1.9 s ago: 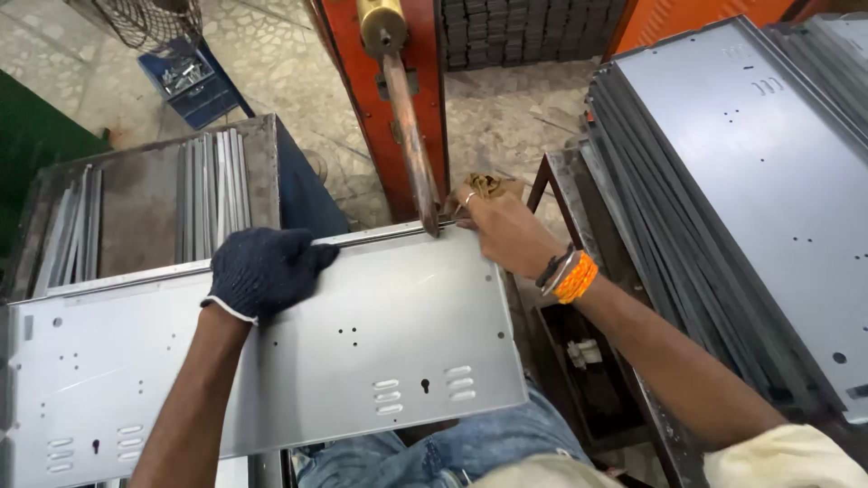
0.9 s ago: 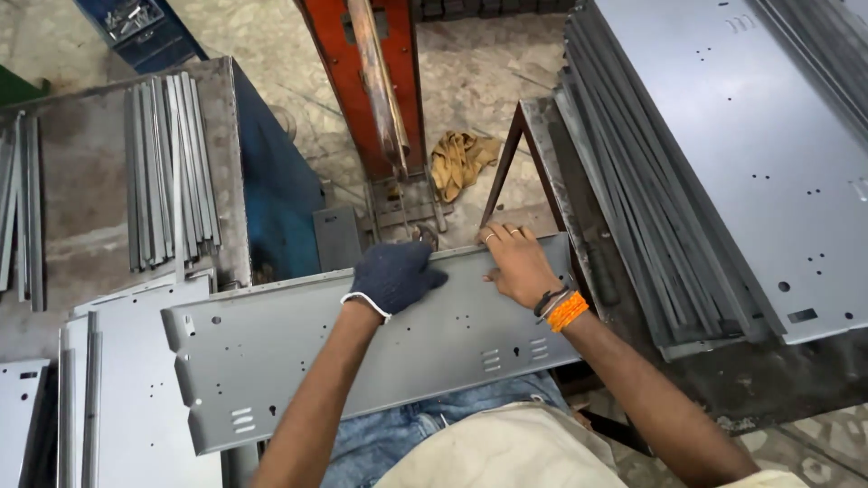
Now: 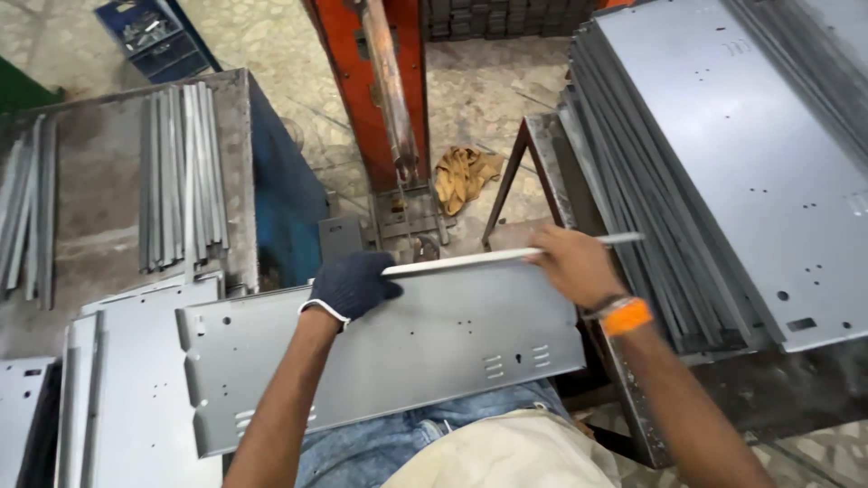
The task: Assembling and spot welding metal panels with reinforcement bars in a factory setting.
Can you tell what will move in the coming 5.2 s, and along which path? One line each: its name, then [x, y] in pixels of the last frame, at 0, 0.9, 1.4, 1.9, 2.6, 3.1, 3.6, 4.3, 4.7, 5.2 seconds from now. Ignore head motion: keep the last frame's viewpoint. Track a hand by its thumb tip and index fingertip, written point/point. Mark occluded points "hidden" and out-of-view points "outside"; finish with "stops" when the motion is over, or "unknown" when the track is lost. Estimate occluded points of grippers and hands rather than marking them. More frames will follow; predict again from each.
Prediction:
vented sheet metal panel: [380, 352] [108, 466] [156, 360] stops
long metal guide bar: [468, 259] [405, 311] [412, 317] [390, 292] [384, 290] [396, 285] [437, 287] [819, 247] [748, 191] [747, 175]
left hand: [399, 290]/[388, 272] outside [247, 326]/[263, 315] [346, 268]/[368, 272] [345, 268]/[367, 274] [361, 261]/[381, 269] [395, 259]/[415, 273] [678, 185]/[690, 190] [679, 186]/[691, 190] [717, 180]/[739, 191]
right hand: [527, 259]/[535, 248] [448, 333]/[458, 329] [448, 340]/[457, 336] [416, 244]/[418, 244] [416, 242]/[424, 247] [415, 234]/[415, 232] [566, 178]/[569, 162] [732, 225]/[737, 208] [703, 175]/[722, 177] [721, 164]/[732, 167]

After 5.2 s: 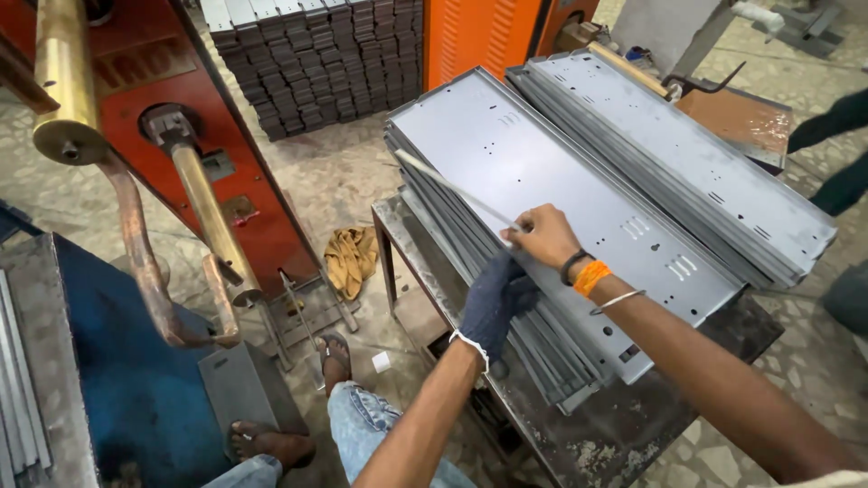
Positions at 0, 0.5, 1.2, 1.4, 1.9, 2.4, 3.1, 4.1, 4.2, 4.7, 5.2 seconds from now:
long metal guide bar: [529, 237] [636, 199] [617, 171] [556, 212] [335, 280] [429, 238] [225, 253] [264, 252] [263, 251] [230, 252] [227, 249]
vented sheet metal panel: [549, 197] [539, 215] [472, 266] [451, 280] [282, 351] [264, 337] [297, 328] [338, 324] [340, 323] [304, 324] [302, 320]
thin metal reinforcement strip: hidden hidden hidden hidden hidden hidden hidden hidden hidden outside [28, 452]
left hand: [497, 254]/[524, 255] [534, 256]/[532, 271] [447, 271]/[443, 256] [402, 295]/[404, 277] [182, 437]/[190, 412] [80, 408]/[33, 371] [42, 336]/[43, 322] outside outside outside outside
right hand: [506, 233]/[517, 232] [618, 190]/[606, 176] [586, 164]/[595, 169] [538, 202]/[536, 212] [325, 288]/[332, 280] [403, 241]/[406, 236] [220, 259]/[249, 238] [255, 261]/[279, 250] [256, 261]/[278, 248] [226, 256]/[243, 247] [221, 253]/[247, 241]

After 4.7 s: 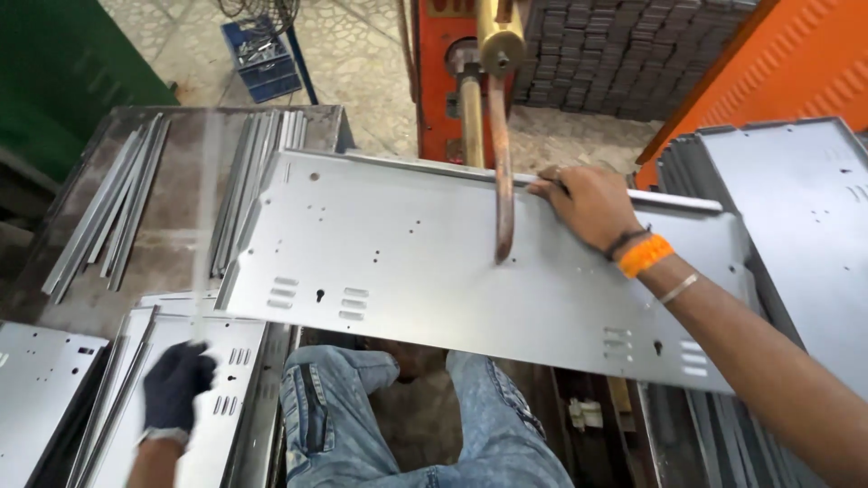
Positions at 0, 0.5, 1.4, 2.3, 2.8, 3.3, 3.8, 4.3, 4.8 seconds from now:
long metal guide bar: [536, 180] [523, 175] [517, 177] [493, 183] stops
thin metal reinforcement strip: [208, 230] [322, 258] [510, 188] [493, 193] [510, 199] [522, 213] [531, 215] [546, 165] [559, 131]
left hand: [192, 349]/[204, 346] [98, 309]/[102, 304] [315, 192]/[322, 177] [319, 193]/[325, 179] [314, 187]/[322, 181] [314, 184]/[318, 184] stops
right hand: [536, 183]/[544, 181] [522, 178]/[538, 177] [526, 185]/[532, 174] [497, 196]/[516, 177] [522, 195]/[527, 180] [552, 212]/[539, 208] [551, 217]/[543, 216] [547, 146]/[554, 145] [557, 122]/[596, 98]

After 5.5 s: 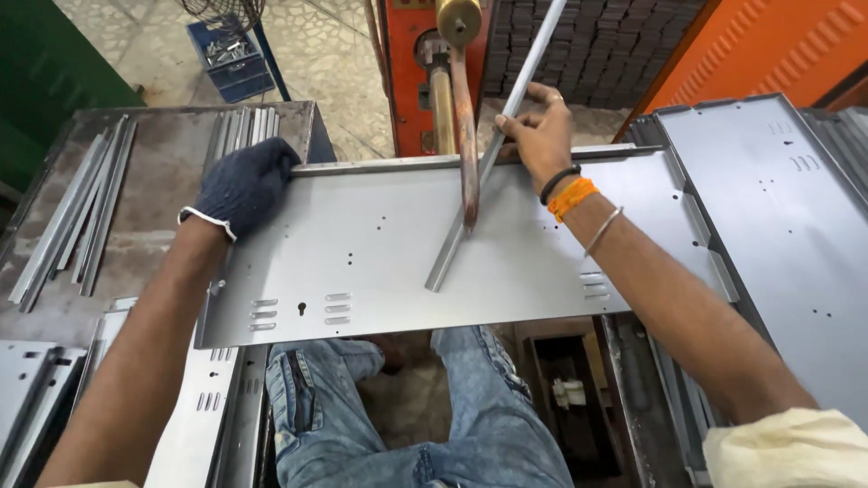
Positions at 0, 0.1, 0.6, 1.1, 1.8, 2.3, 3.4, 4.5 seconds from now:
long metal guide bar: [464, 161] [462, 160] [461, 162] [458, 160] [453, 164] [452, 163] [496, 223] [557, 220]
vented sheet metal panel: [461, 244] [459, 243] [459, 247] [456, 246] [456, 248] [459, 246] [487, 319] [547, 314]
thin metal reinforcement strip: [507, 122] [500, 117] [461, 171] [455, 176] [454, 172] [454, 173] [496, 231] [556, 228]
left hand: [279, 166]/[291, 162] [280, 162]/[290, 158] [276, 166]/[289, 159] [283, 158]/[287, 156] [268, 183]/[276, 168] [276, 182]/[281, 154] [314, 235]/[303, 215] [382, 236]/[377, 228]
right hand: [500, 120]/[526, 88] [497, 116]/[517, 85] [473, 168]/[464, 160] [470, 170]/[478, 143] [479, 167]/[486, 165] [460, 173]/[497, 176] [531, 224]/[547, 228] [583, 226]/[601, 211]

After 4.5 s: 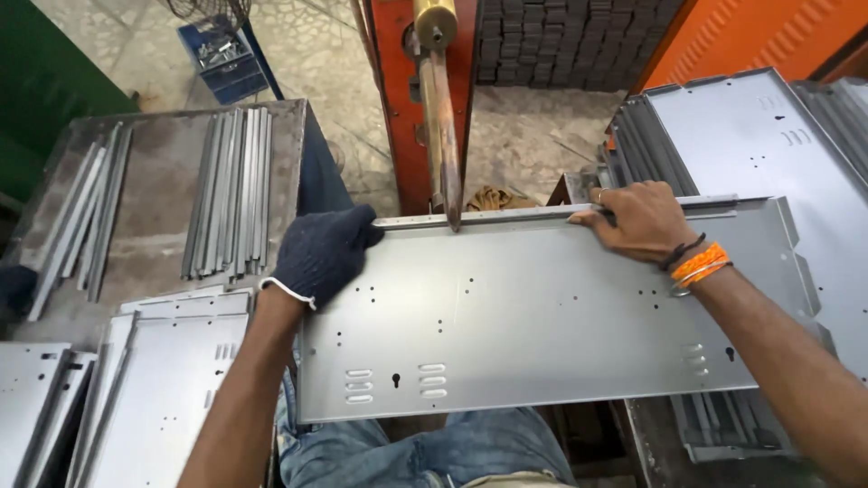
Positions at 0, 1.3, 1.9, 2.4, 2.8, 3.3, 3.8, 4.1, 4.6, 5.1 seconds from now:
long metal guide bar: [549, 213] [639, 210] [468, 236] [467, 218] [397, 226] [386, 228] [405, 225] [377, 233] [347, 237] [287, 240]
vented sheet metal panel: [542, 309] [637, 309] [458, 333] [464, 319] [397, 324] [383, 329] [419, 322] [373, 333] [345, 339] [286, 343]
thin metal reinforcement strip: [549, 221] [640, 218] [468, 242] [466, 225] [397, 231] [386, 234] [405, 232] [377, 239] [346, 242] [287, 247]
left hand: [373, 236]/[367, 228] [436, 208]/[423, 159] [306, 249]/[290, 239] [305, 239]/[286, 231] [380, 250]/[369, 212] [417, 236]/[396, 237] [428, 239]/[422, 232] [407, 235]/[385, 236] [378, 240]/[352, 245] [320, 247]/[304, 244]
right hand: [578, 218]/[596, 202] [662, 222]/[710, 229] [532, 243]/[540, 227] [546, 221]/[562, 214] [486, 227]/[512, 236] [500, 227]/[522, 230] [517, 230]/[538, 234] [487, 230]/[515, 233] [518, 231]/[511, 224] [505, 217]/[511, 218]

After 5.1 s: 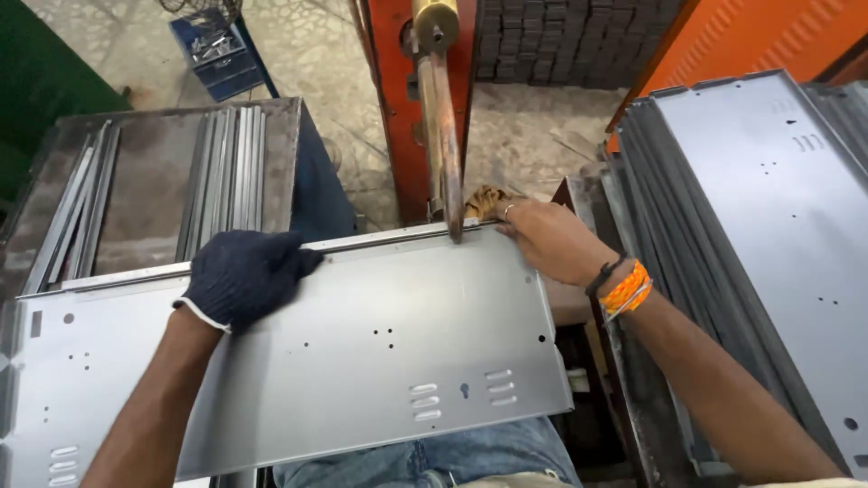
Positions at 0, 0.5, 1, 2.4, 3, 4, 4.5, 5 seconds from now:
long metal guide bar: [285, 252] [299, 281] [388, 334] [398, 329] [329, 371] [768, 311] [709, 245] [656, 235]
vented sheet metal panel: [285, 359] [274, 398] outside [224, 448] outside [267, 359] stops
thin metal reinforcement strip: [285, 259] [299, 288] hidden hidden hidden hidden hidden hidden
vented sheet metal panel: [784, 244] [784, 244] [784, 244] [784, 244] [784, 244] [784, 244] [740, 293] [551, 258]
left hand: [318, 258]/[302, 255] [321, 280]/[298, 282] [413, 341]/[393, 340] [186, 404]/[189, 392] [85, 450]/[70, 441] [647, 313]/[650, 315] [707, 304]/[705, 304] [511, 318]/[506, 290]
right hand: [509, 227]/[515, 226] [511, 250]/[491, 243] [496, 358]/[488, 317] [477, 374]/[483, 375] [378, 379]/[387, 372] [716, 274]/[753, 266] [678, 247]/[683, 253] [645, 245]/[626, 255]

